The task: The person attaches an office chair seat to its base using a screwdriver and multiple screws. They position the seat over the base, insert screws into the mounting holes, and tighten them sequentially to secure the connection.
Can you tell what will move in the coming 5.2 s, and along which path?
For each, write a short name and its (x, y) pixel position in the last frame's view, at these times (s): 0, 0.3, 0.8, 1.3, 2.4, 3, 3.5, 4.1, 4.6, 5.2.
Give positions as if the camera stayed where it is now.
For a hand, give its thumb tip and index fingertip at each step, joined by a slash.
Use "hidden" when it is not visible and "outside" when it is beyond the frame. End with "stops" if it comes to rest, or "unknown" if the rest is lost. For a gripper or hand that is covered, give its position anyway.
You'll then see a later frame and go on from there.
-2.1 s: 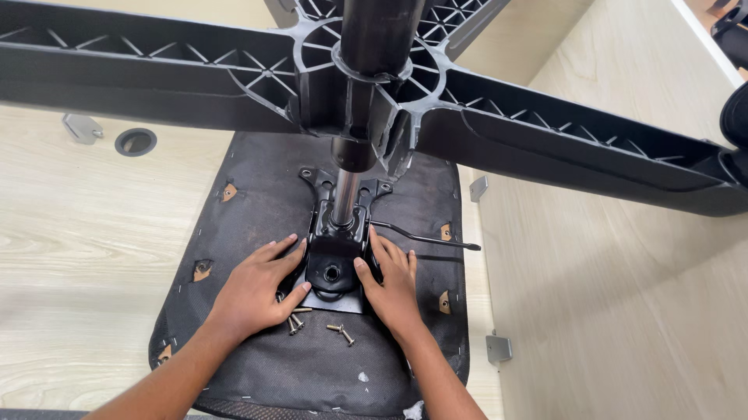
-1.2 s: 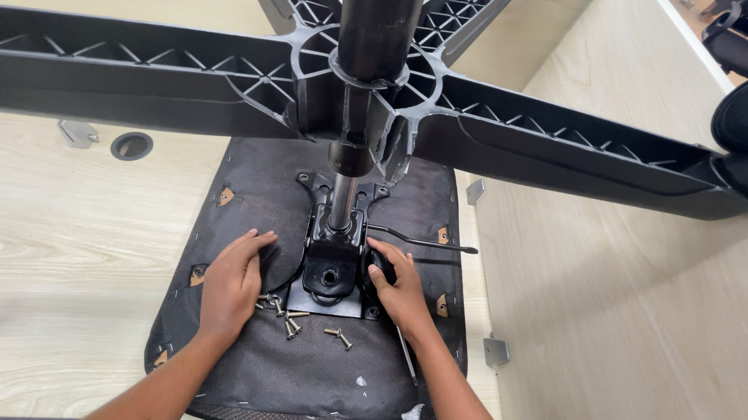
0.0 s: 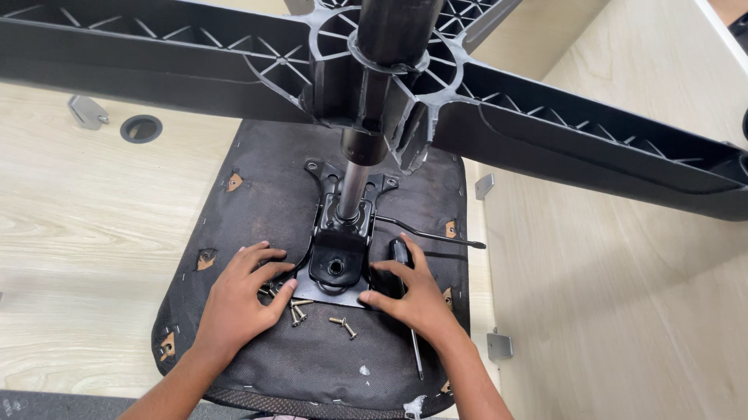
left hand: (291, 282)/(288, 268) (288, 279)/(290, 268) (292, 279)/(295, 266) (293, 275)/(296, 265) (292, 277)/(289, 271) (293, 278)/(294, 267) (268, 258)/(261, 237) (251, 254)/(216, 229) (253, 255)/(217, 230) (297, 289)/(288, 266)
right hand: (367, 300)/(375, 267) (364, 286)/(374, 270) (368, 280)/(373, 271) (368, 278)/(373, 270) (367, 279)/(373, 270) (368, 274)/(374, 261) (395, 266)/(404, 255) (430, 268)/(461, 259) (433, 269)/(463, 260) (417, 265)/(424, 265)

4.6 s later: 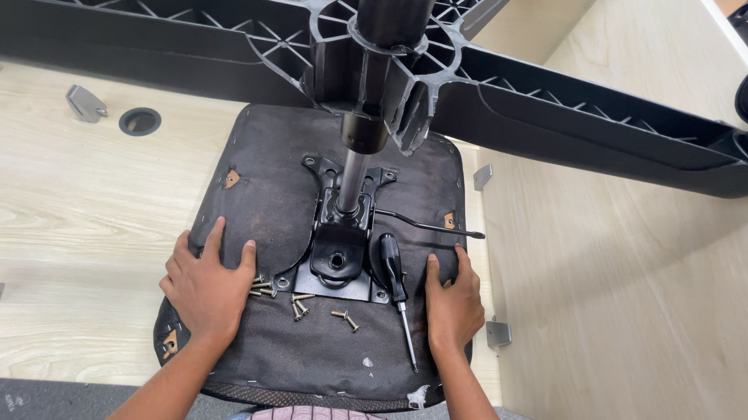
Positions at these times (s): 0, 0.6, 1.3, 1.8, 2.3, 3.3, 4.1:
left hand: (252, 248)/(217, 224) (298, 280)/(288, 258) (295, 272)/(295, 262) (296, 269)/(296, 259) (293, 268)/(295, 256) (270, 289)/(262, 272) (273, 296)/(270, 285)
right hand: (431, 259)/(461, 250) (416, 255)/(423, 254) (369, 267)/(370, 260) (368, 266)/(372, 256) (372, 268)/(377, 255) (385, 275)/(384, 258) (387, 277)/(388, 257)

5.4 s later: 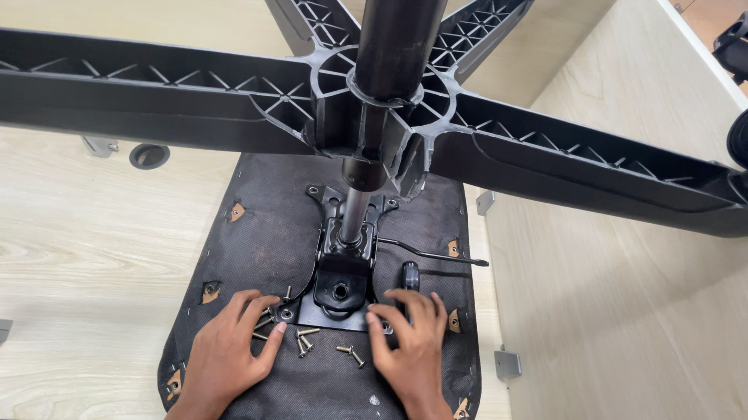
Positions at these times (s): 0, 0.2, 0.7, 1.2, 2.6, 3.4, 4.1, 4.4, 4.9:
silver screw: (344, 349) (344, 349) (346, 348) (387, 326) (379, 325) (386, 324) stops
left hand: (281, 325)/(274, 298) (268, 318)/(272, 299) (269, 315)/(274, 298) (269, 312)/(274, 297) (274, 320)/(274, 304) stops
right hand: (371, 318)/(374, 308) (325, 362)/(334, 348) (340, 362)/(341, 342) (394, 330)/(393, 323) (377, 323)/(392, 328) (442, 309)/(450, 302) (433, 312)/(458, 304) (430, 312)/(456, 303) (418, 319)/(437, 302)

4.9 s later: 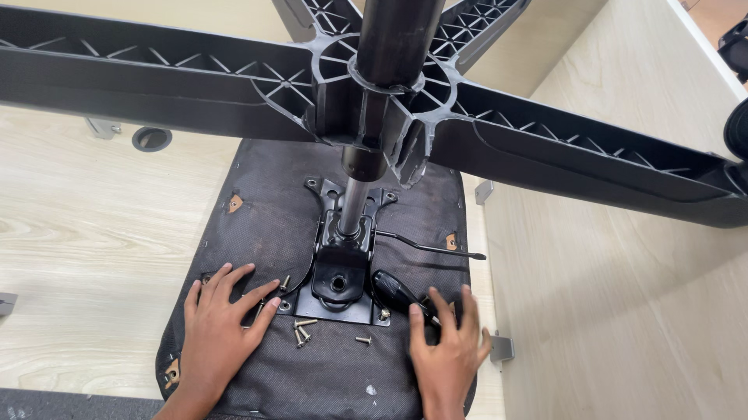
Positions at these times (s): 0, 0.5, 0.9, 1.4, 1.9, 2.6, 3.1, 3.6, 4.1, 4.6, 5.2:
left hand: (276, 306)/(273, 286) (277, 308)/(273, 283) (273, 309)/(277, 294) (273, 307)/(274, 297) (271, 308)/(274, 296) (271, 308)/(275, 294) (266, 303)/(267, 284) (255, 299)/(257, 275) stops
right hand: (414, 310)/(434, 294) (406, 307)/(417, 290) (397, 298)/(414, 286) (387, 304)/(398, 283) (376, 312)/(381, 301) (375, 306)/(380, 300) (395, 303)/(395, 294) (379, 323)/(387, 304) (381, 325)/(383, 310) (381, 322)/(383, 310) (377, 319)/(385, 313)

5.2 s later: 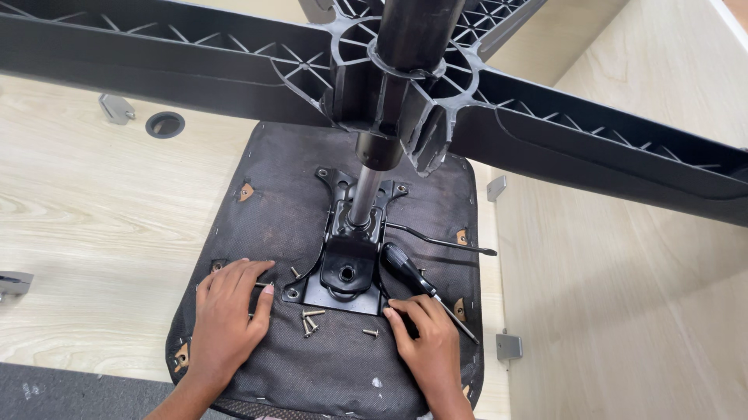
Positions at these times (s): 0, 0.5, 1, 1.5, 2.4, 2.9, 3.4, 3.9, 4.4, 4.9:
left hand: (269, 290)/(268, 263) (270, 289)/(268, 264) (271, 290)/(268, 264) (271, 290)/(266, 264) (283, 295)/(283, 282) (284, 297)/(285, 283) stops

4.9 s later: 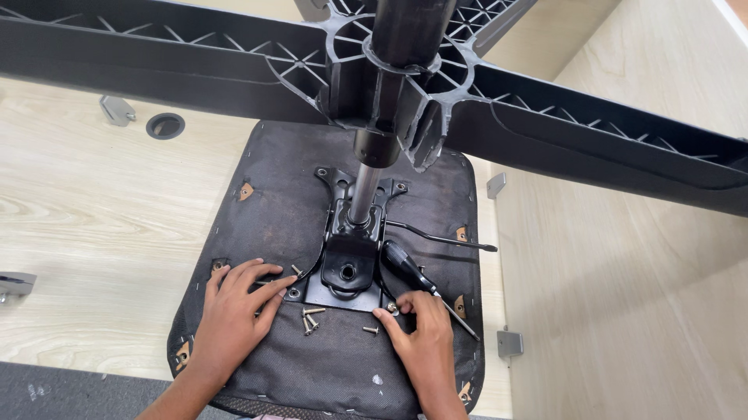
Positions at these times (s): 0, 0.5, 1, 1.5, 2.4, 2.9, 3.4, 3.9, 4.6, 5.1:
black-handled screwdriver: (427, 286) (427, 286) (427, 283) (452, 279) (441, 291) (429, 277) (429, 278) (434, 281) (426, 286) (423, 286)
right hand: (380, 312)/(402, 308) (397, 303)/(419, 312) (414, 281)/(430, 275) (428, 273)/(436, 269) (425, 285)/(437, 280) (428, 276)/(435, 252) (420, 267)/(459, 240) (423, 271)/(454, 258) (446, 286)/(465, 252) (441, 278)/(451, 251)

